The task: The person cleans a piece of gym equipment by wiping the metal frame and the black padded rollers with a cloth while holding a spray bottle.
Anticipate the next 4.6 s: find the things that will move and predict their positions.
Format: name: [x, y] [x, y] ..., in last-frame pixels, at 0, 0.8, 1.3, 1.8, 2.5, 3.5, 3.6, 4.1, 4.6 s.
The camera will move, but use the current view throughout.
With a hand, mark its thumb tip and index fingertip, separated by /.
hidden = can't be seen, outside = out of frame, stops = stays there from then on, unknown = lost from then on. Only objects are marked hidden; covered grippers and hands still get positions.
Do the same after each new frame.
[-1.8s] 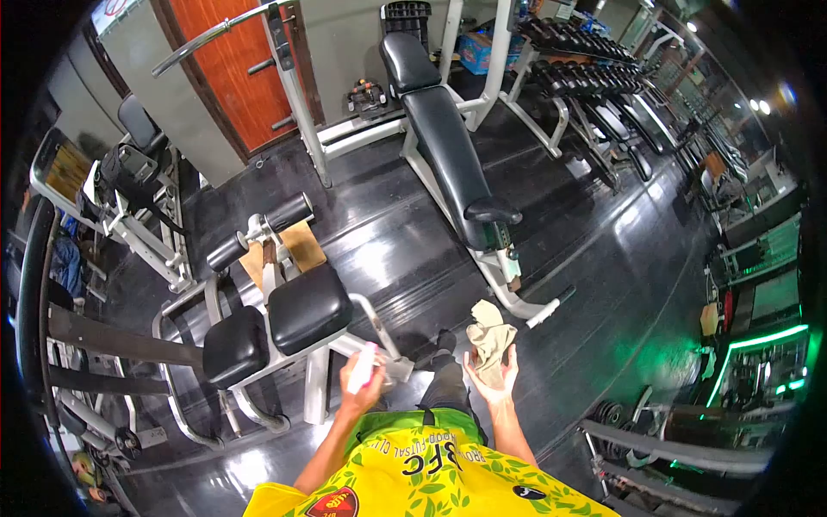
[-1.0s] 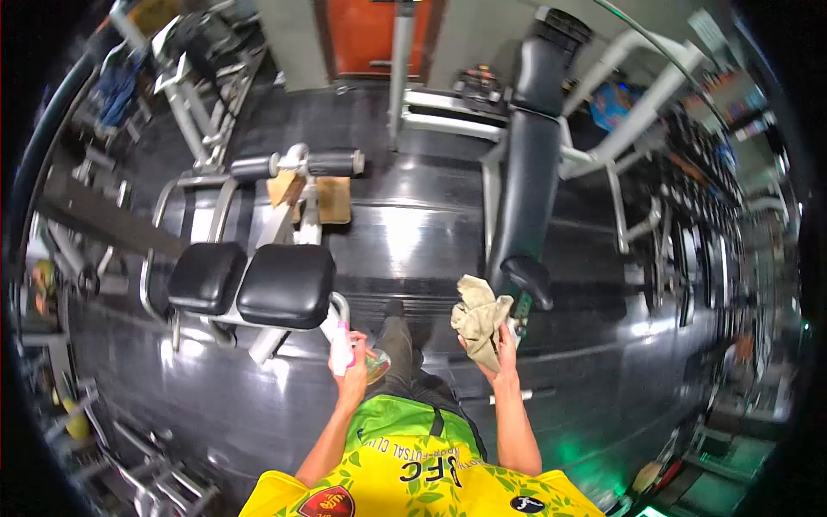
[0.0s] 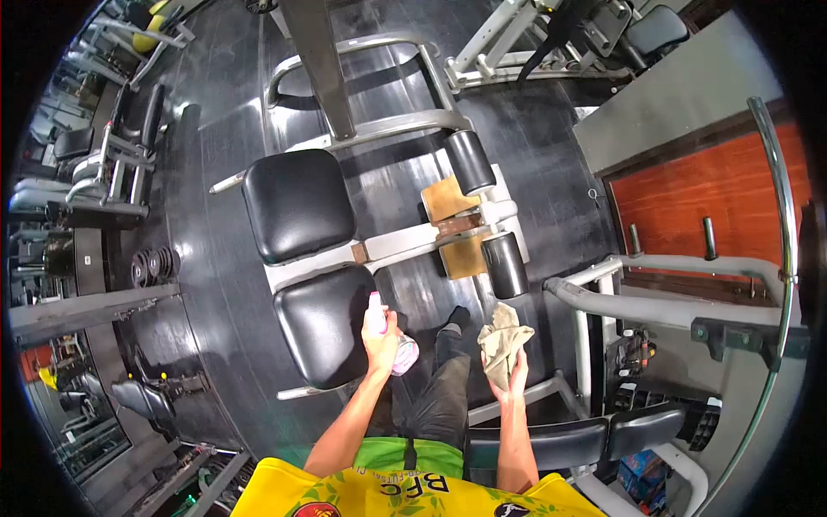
clear spray bottle with pink nozzle: [390, 337] [424, 310] [333, 223] [323, 201] [323, 192] stops
beige cleaning cloth: [503, 341] [501, 261] [372, 235] [392, 236] [398, 236] hidden hidden hidden hidden
left hand: [392, 312]/[387, 307] [429, 284]/[422, 276] [339, 205]/[332, 187] [313, 177]/[303, 167] [310, 165]/[301, 159] [317, 166]/[306, 162] [316, 169]/[307, 164] stops
right hand: [523, 345]/[506, 331] [510, 261]/[498, 259] [388, 261]/[369, 245] [401, 259]/[389, 240] [418, 261]/[397, 238] [370, 243]/[359, 241] [376, 244]/[361, 244] [381, 241]/[366, 244] [423, 228]/[421, 227]

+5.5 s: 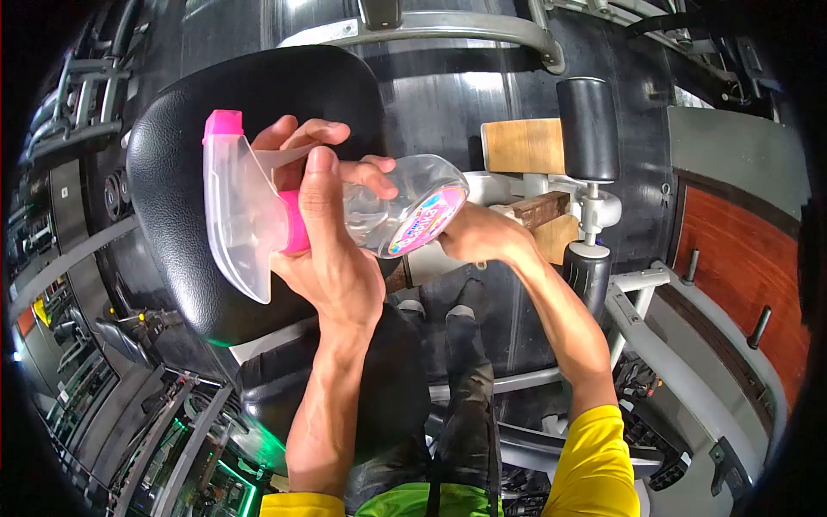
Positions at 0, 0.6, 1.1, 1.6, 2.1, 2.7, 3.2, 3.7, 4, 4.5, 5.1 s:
clear spray bottle with pink nozzle: [342, 213] [343, 215] [372, 227] [429, 240] [444, 241] [435, 235] [437, 234] [439, 233] [438, 230] [437, 228] [447, 230]
beige cleaning cloth: hidden hidden [467, 204] [477, 201] [491, 188] [490, 226] [512, 225] [518, 222] [446, 258] [490, 219] [526, 211]
left hand: [308, 151]/[285, 115] [325, 147]/[291, 115] [360, 153]/[324, 116] [445, 178]/[406, 129] [467, 183]/[436, 142] [446, 176]/[426, 144] [455, 174]/[428, 136] [463, 171]/[437, 137] [458, 170]/[433, 137] [462, 170]/[434, 135] [464, 194]/[455, 153]
right hand: [448, 234]/[411, 230] [448, 242]/[430, 238] [476, 204]/[467, 200] [475, 203]/[471, 204] [500, 208]/[484, 194] [481, 273]/[480, 235] [497, 266]/[495, 231] [505, 263]/[500, 227] [464, 298]/[441, 276] [494, 271]/[481, 234] [517, 256]/[511, 221]

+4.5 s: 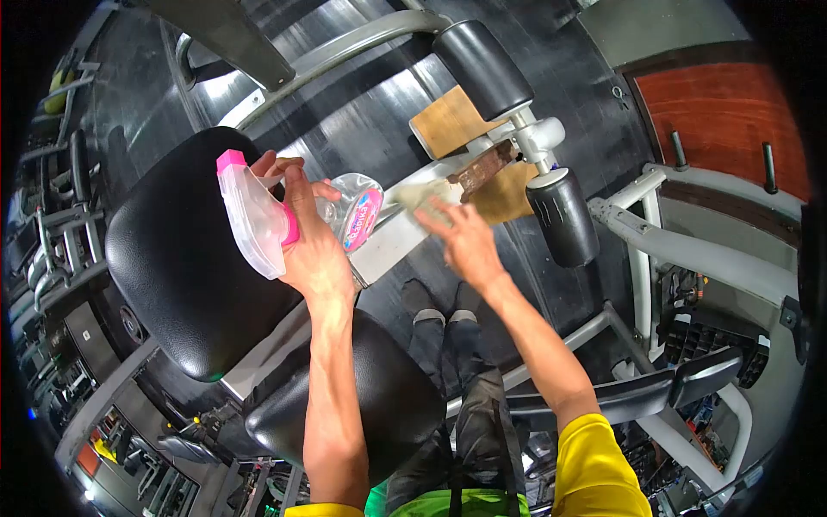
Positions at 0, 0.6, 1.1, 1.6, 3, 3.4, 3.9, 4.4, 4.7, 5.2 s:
clear spray bottle with pink nozzle: [306, 217] [320, 215] [332, 213] [356, 219] [460, 366] [472, 409] [341, 241] [375, 234] [371, 234] [361, 233]
beige cleaning cloth: [421, 196] [459, 173] [466, 178] [468, 211] [523, 323] [511, 310] [462, 224] [361, 298] [454, 252] [388, 284]
left hand: [293, 163]/[270, 152] [317, 180]/[295, 154] [331, 175]/[312, 148] [359, 171]/[337, 152] [457, 343]/[444, 337] [482, 382]/[461, 361] [331, 187]/[306, 170] [386, 184]/[358, 167] [379, 180]/[348, 164] [365, 178]/[328, 158]
right hand: [453, 242]/[417, 213] [475, 219]/[449, 189] [481, 212]/[460, 186] [463, 245]/[463, 224] [532, 328]/[530, 313] [520, 317]/[514, 301] [466, 230]/[469, 216] [364, 327]/[362, 312] [448, 271]/[454, 256] [408, 302]/[409, 286]

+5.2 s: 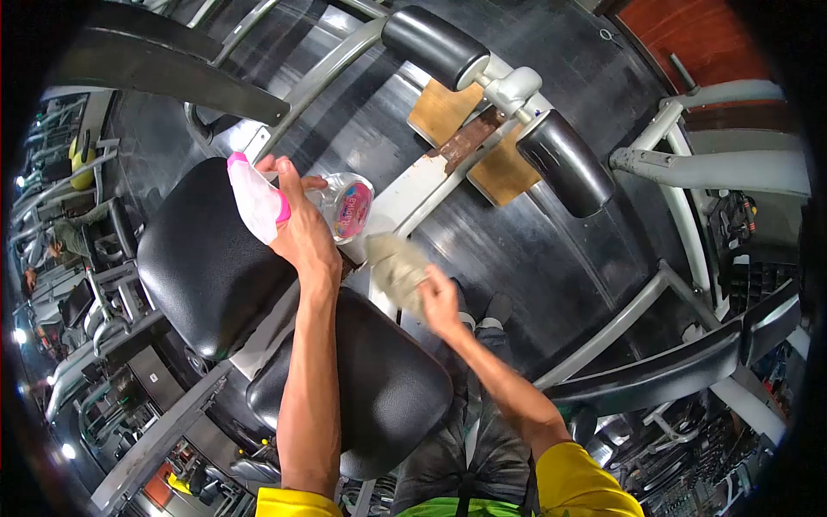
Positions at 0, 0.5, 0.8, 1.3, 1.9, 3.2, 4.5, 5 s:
clear spray bottle with pink nozzle: [301, 204] [303, 204] [301, 204] [300, 202] [300, 199] [268, 212] [295, 204] [301, 201]
beige cleaning cloth: [395, 269] [373, 253] [424, 170] [402, 182] [426, 157] [363, 235] [465, 165] [425, 206]
left hand: [281, 157]/[264, 154] [286, 160]/[275, 159] [283, 160]/[275, 159] [284, 161]/[267, 156] [289, 159]/[276, 156] [234, 178]/[228, 177] [266, 161]/[252, 159] [279, 158]/[266, 158]
right hand: [417, 284]/[419, 268] [393, 289]/[362, 277] [454, 192]/[435, 176] [428, 202]/[401, 187] [448, 172]/[429, 158] [370, 259]/[344, 252] [461, 184]/[463, 164] [421, 227]/[430, 217]

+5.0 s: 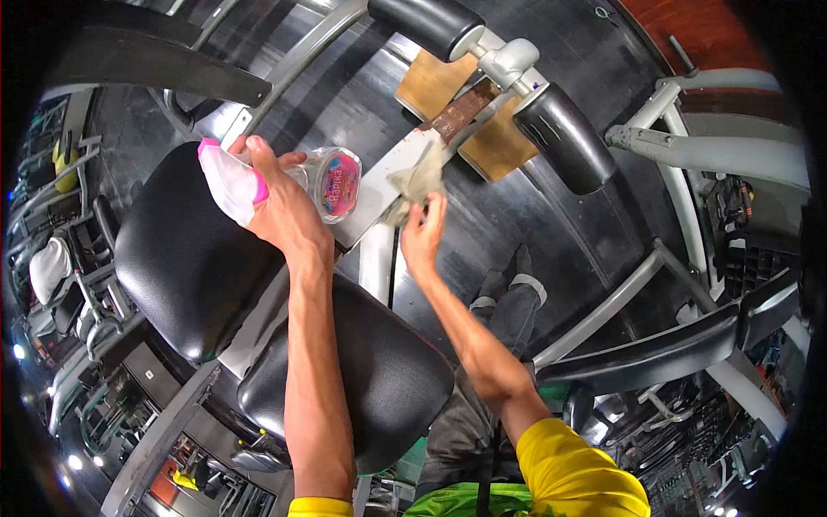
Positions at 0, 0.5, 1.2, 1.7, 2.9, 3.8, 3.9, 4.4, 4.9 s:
clear spray bottle with pink nozzle: [282, 182] [285, 183] [284, 181] [230, 191] [219, 200] [205, 203] [206, 204] [225, 202] [240, 199]
beige cleaning cloth: [417, 182] [399, 243] [382, 267] [342, 214] [382, 159] [381, 155] [381, 155] [380, 153] [378, 145]
left hand: [255, 136]/[242, 137] [257, 137]/[240, 138] [264, 131]/[254, 131] [201, 144]/[189, 147] [204, 169]/[188, 167] [198, 181]/[190, 177] [198, 183]/[191, 179] [214, 177]/[207, 171] [225, 168]/[216, 160]
right hand: [413, 205]/[423, 195] [421, 252]/[416, 234] [381, 284]/[374, 258] [355, 254]/[318, 249] [419, 168]/[391, 150] [368, 180]/[362, 184] [344, 206]/[338, 204] [396, 144]/[382, 153] [411, 143]/[382, 146]

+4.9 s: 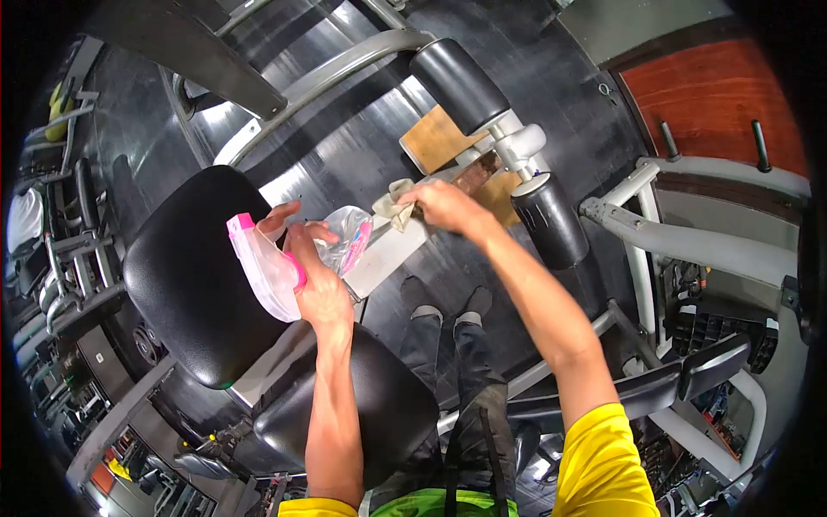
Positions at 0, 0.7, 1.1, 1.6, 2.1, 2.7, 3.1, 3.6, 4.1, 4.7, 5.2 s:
clear spray bottle with pink nozzle: [305, 258] [295, 264] [279, 261] [289, 258] [283, 243] [285, 246] [294, 245] [362, 258] [484, 334] [504, 303] [502, 304]
beige cleaning cloth: [395, 204] [413, 226] [431, 206] [425, 207] [431, 200] [407, 205] [440, 190] [424, 212] [520, 307] [543, 335] [583, 324]
left hand: [294, 226]/[281, 212] [278, 224]/[266, 210] [261, 221]/[247, 204] [285, 220]/[278, 201] [279, 203]/[268, 184] [280, 203]/[270, 185] [296, 202]/[286, 185] [398, 245]/[382, 210] [506, 354]/[506, 309] [525, 312]/[510, 297] [520, 304]/[514, 300]
right hand: [426, 209]/[399, 205] [427, 271]/[404, 249] [453, 241]/[433, 217] [449, 239]/[430, 213] [451, 239]/[429, 216] [424, 252]/[399, 225] [459, 225]/[438, 200] [448, 250]/[428, 228] [527, 323]/[530, 307] [545, 352]/[552, 335] [591, 335]/[588, 319]

